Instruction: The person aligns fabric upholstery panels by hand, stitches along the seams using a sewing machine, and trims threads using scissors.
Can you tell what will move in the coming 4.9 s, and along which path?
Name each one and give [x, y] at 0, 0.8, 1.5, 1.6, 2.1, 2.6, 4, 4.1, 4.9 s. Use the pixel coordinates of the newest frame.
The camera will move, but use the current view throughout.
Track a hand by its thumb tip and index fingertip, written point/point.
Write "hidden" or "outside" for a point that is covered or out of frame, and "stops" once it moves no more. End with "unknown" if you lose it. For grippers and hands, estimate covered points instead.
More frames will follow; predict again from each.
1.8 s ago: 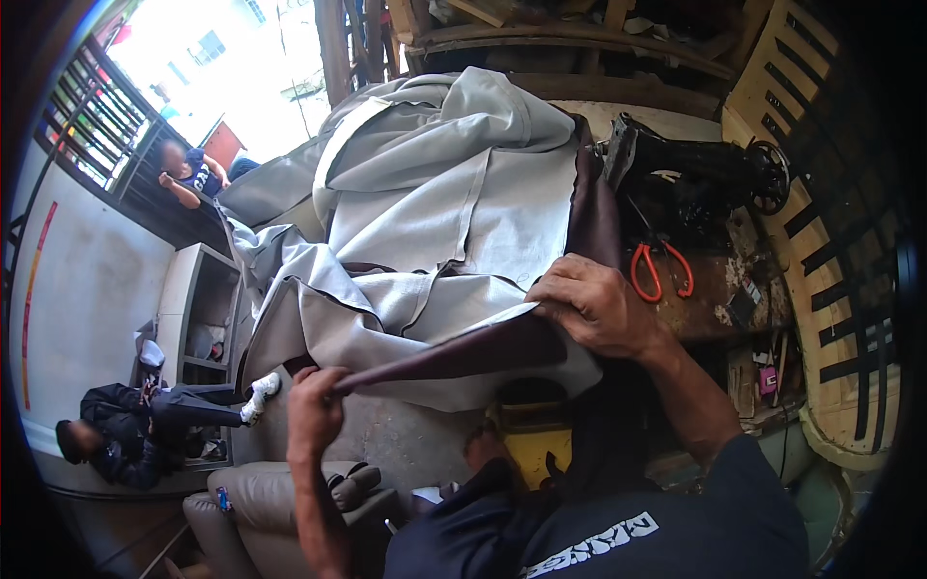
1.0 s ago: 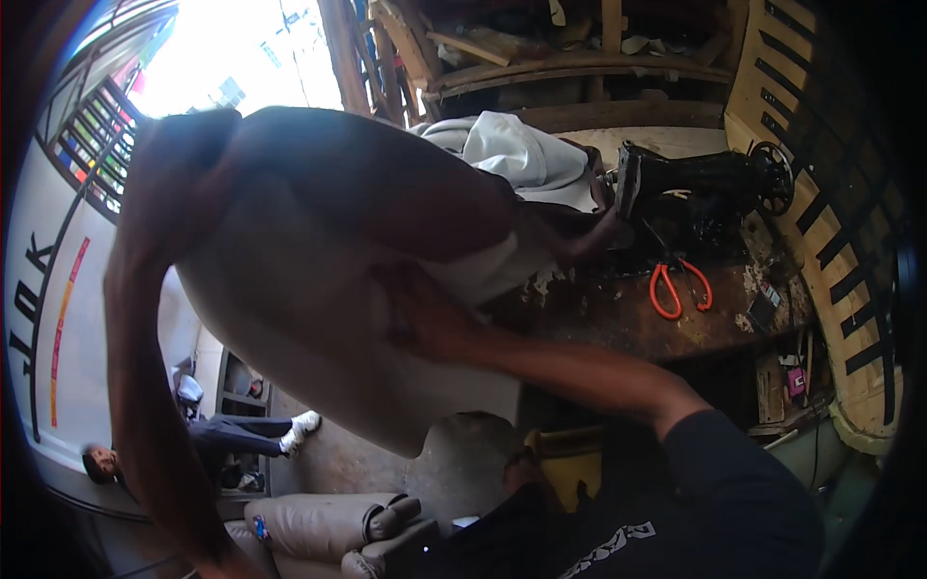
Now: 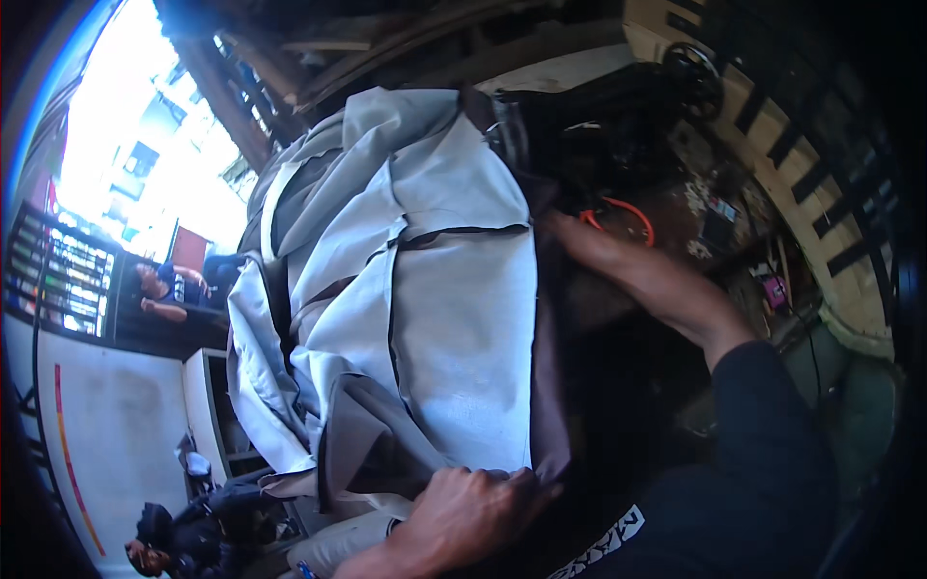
grey and maroon upholstery cover: [394, 289] [401, 273] [405, 267] [403, 268] [411, 273] [411, 271] [406, 313] [403, 318] [352, 353]
left hand: [556, 495]/[514, 497] [507, 293]/[508, 276] [499, 281]/[497, 242] [509, 284]/[510, 246] [538, 318]/[538, 274] [516, 287]/[510, 250] [436, 571]/[429, 555] [454, 569]/[443, 549] [185, 545]/[175, 527]
right hand: [535, 241]/[518, 217] [537, 277]/[535, 256] [531, 258]/[526, 261] [529, 252]/[520, 246] [559, 260]/[560, 247] [551, 260]/[567, 247] [565, 236]/[572, 223] [566, 234]/[571, 219] [464, 309]/[454, 266]

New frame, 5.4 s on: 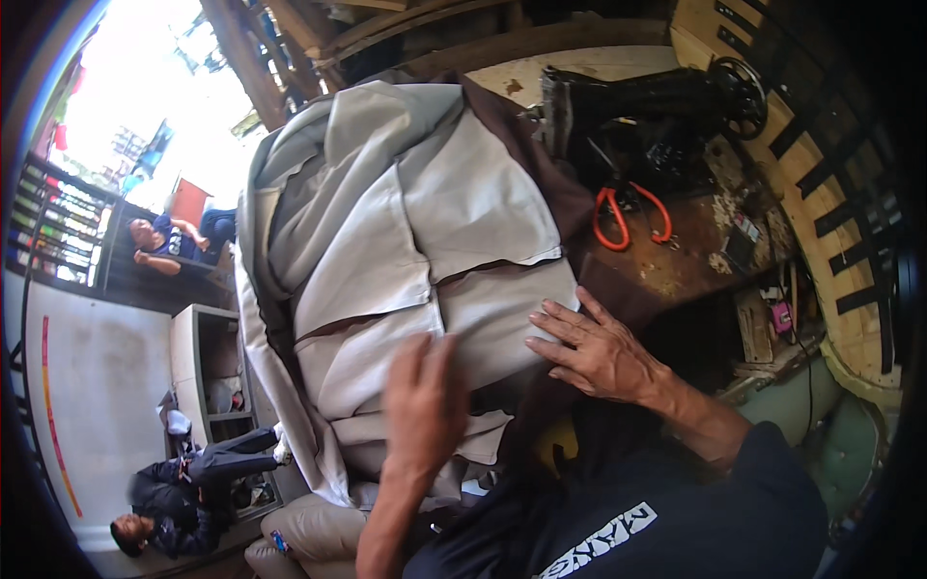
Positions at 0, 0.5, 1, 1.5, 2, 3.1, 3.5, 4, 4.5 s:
grey and maroon upholstery cover: [406, 268] [413, 269] [419, 281] [408, 262] [402, 251] [419, 241] [412, 249] [414, 253] [416, 256]
left hand: [455, 385]/[438, 351] [531, 392]/[517, 377] [592, 440]/[595, 420] [528, 278]/[528, 255] [516, 244]/[513, 210] [532, 274]/[534, 242] [502, 269]/[520, 235] [543, 290]/[540, 255] [555, 332]/[544, 280]
right hand: [555, 373]/[529, 341] [616, 332]/[615, 285] [565, 279]/[576, 294] [549, 263]/[553, 235] [555, 254]/[556, 232] [552, 242]/[553, 231] [557, 239]/[543, 227] [548, 236]/[544, 219] [535, 243]/[559, 232]

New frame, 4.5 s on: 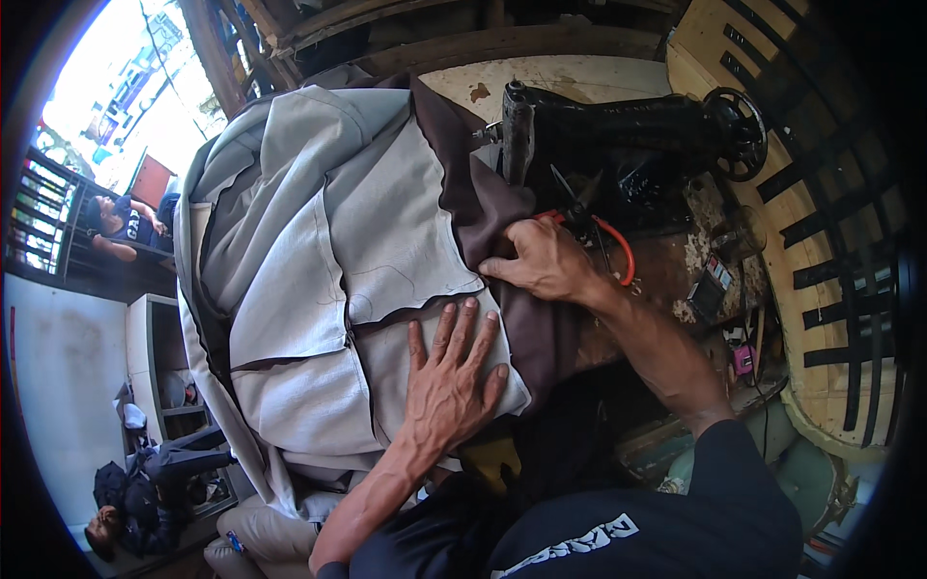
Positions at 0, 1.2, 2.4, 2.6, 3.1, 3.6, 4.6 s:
grey and maroon upholstery cover: [355, 282] [320, 300] [310, 304] [306, 307] [327, 306] [316, 318] [281, 314]
left hand: [500, 371]/[492, 316] [466, 388]/[436, 342] [456, 407]/[441, 404] [452, 427]/[448, 414] [466, 417]/[458, 397] [396, 458]/[392, 443] [375, 347]/[362, 327]
right hand: [485, 275]/[515, 261] [462, 346]/[455, 322] [424, 317]/[437, 301] [410, 305]/[421, 289] [422, 283]/[427, 282] [420, 285]/[422, 282] [355, 265]/[364, 262]

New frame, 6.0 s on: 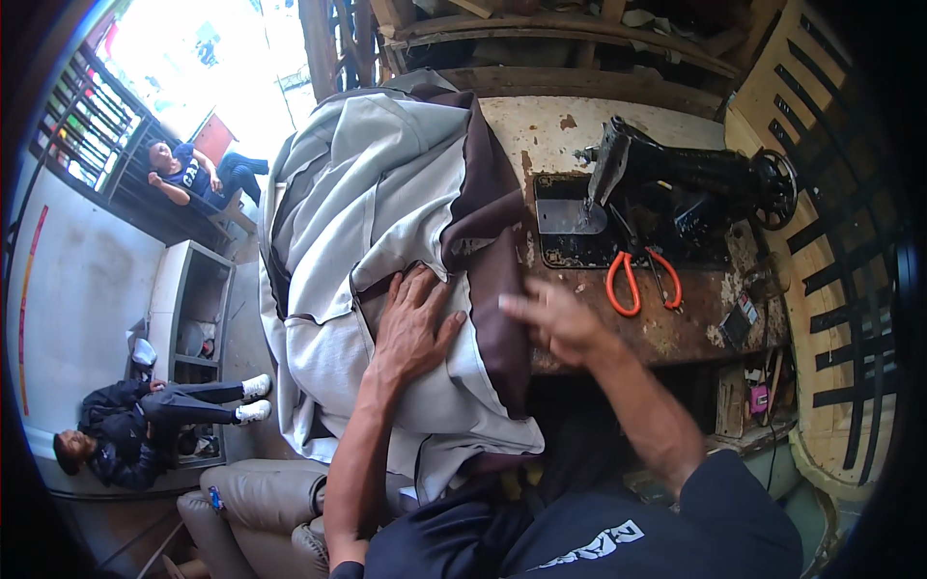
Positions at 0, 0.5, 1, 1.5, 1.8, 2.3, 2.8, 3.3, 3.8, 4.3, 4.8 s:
grey and maroon upholstery cover: [380, 253] [378, 258] [390, 276] [396, 275] [399, 275] [393, 279] [400, 274] [404, 275] [397, 277] stops
left hand: [457, 317]/[446, 280] [458, 317]/[446, 277] [485, 369]/[481, 315] [492, 354]/[481, 297] [492, 355]/[482, 296] [497, 356]/[483, 289] [498, 353]/[484, 290] [498, 345]/[485, 289] [489, 327]/[475, 285] [497, 328]/[487, 291] [481, 314]/[480, 299]
right hand: [500, 297]/[491, 290] [512, 423]/[508, 398] [560, 401]/[559, 378] [580, 367]/[589, 359] [551, 289]/[557, 279] [545, 291]/[545, 269] [529, 232]/[535, 205] [559, 232]/[566, 207] [508, 309]/[506, 288] [509, 306]/[505, 281] [506, 305]/[501, 279]

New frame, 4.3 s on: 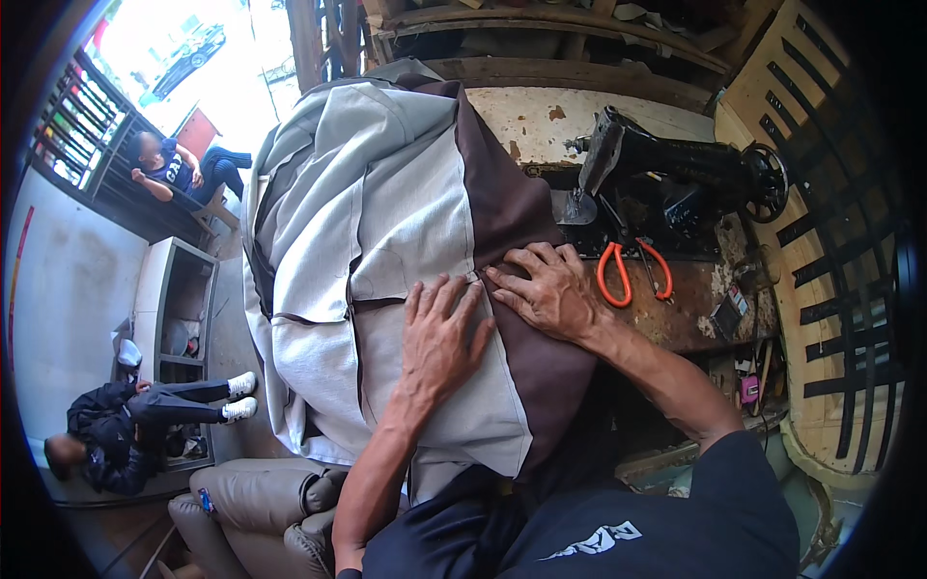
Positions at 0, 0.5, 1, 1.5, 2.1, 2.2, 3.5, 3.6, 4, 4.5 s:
grey and maroon upholstery cover: [384, 268] [384, 266] [384, 267] [384, 263] [383, 264] [383, 264] [374, 245] [378, 246] [391, 247] [389, 256]
left hand: [486, 321]/[475, 283] [469, 307]/[468, 292] [464, 290]/[462, 272] [458, 289]/[463, 277] [468, 294]/[464, 277] [468, 295]/[464, 277] [469, 246]/[467, 222] [472, 258]/[470, 231] [484, 279]/[478, 247] [497, 293]/[484, 267]
right hand: [498, 298]/[493, 273] [495, 298]/[489, 272] [495, 293]/[490, 270] [495, 294]/[491, 271] [496, 294]/[491, 268] [494, 301]/[489, 275] [499, 276]/[491, 256] [505, 275]/[497, 256] [513, 265]/[513, 247] [505, 279]/[504, 266]

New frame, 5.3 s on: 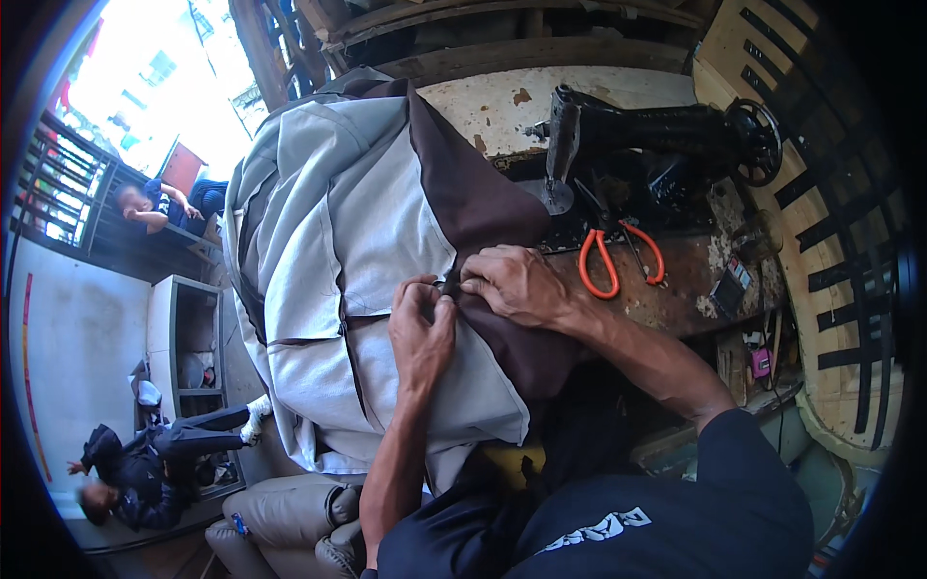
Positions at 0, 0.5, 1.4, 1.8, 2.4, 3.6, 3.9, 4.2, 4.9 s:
left hand: [446, 301]/[438, 303] [452, 302]/[449, 287] [506, 335]/[476, 316] [482, 325]/[459, 309] [402, 319]/[420, 315] [400, 319]/[430, 312] [459, 340]/[482, 320] [495, 352]/[484, 318] [455, 289]/[452, 281]
right hand: [467, 286]/[470, 279] [466, 275]/[473, 274] [485, 280]/[485, 272] [514, 316]/[523, 297] [455, 340]/[453, 312] [465, 357]/[458, 324] [515, 311]/[495, 302] [513, 286]/[519, 284] [525, 259]/[530, 256]

